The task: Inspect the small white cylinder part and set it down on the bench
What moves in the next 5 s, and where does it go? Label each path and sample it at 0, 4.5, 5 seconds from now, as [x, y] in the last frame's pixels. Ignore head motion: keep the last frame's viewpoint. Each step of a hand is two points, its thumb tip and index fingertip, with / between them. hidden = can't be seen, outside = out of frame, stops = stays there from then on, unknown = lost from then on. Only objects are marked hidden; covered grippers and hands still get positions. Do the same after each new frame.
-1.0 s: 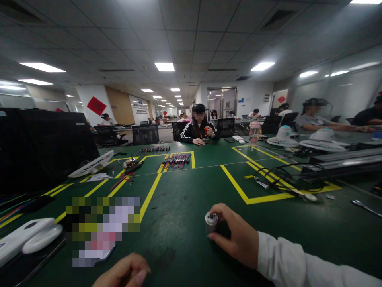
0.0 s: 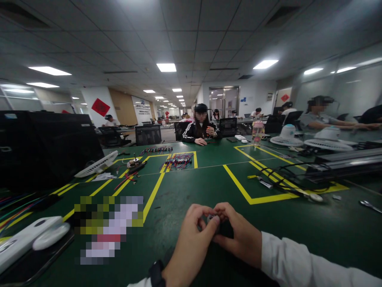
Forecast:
silver-white metal cylinder: [213, 222] [324, 205] [232, 219]
right hand: [216, 239]/[212, 216] [322, 206]/[329, 196] [238, 228]/[235, 213]

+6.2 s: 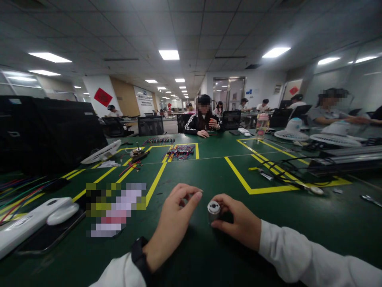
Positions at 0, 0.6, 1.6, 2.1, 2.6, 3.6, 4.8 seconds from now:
silver-white metal cylinder: [214, 211] [230, 206] [332, 198] [332, 198] [332, 198] [331, 196] [215, 208]
left hand: [202, 196]/[205, 197] [195, 207]/[200, 207] [149, 241]/[144, 252] [147, 238]/[141, 249] [148, 238]/[144, 246] [148, 238]/[143, 248] [213, 207]/[214, 200]
right hand: [215, 225]/[211, 205] [231, 213]/[229, 198] [234, 221]/[229, 211] [275, 180]/[269, 175] [339, 188]/[339, 185] [328, 199]/[341, 191] [214, 223]/[216, 195]

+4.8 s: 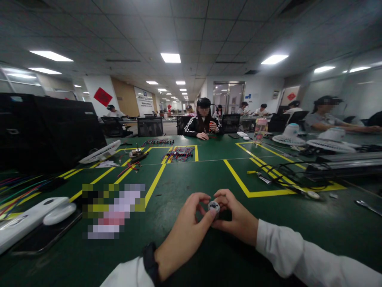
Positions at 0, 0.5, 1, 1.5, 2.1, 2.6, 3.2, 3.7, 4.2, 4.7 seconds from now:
silver-white metal cylinder: [214, 210] [214, 212] [235, 198] [320, 199] [319, 199] [319, 199] [319, 199] [317, 198] [275, 198] [208, 212]
left hand: [212, 209]/[213, 202] [202, 207]/[206, 197] [177, 205]/[181, 199] [147, 239]/[148, 245] [149, 240]/[153, 248] [152, 237]/[154, 243] [151, 238]/[153, 243] [150, 238]/[151, 243] [152, 238]/[156, 245] [154, 236]/[156, 230]
right hand: [213, 226]/[215, 198] [215, 226]/[214, 204] [237, 208]/[236, 189] [314, 199]/[326, 191] [205, 214]/[205, 212] [324, 193]/[327, 189] [320, 188]/[319, 190] [318, 199]/[325, 191] [276, 205]/[281, 192] [210, 225]/[210, 204]

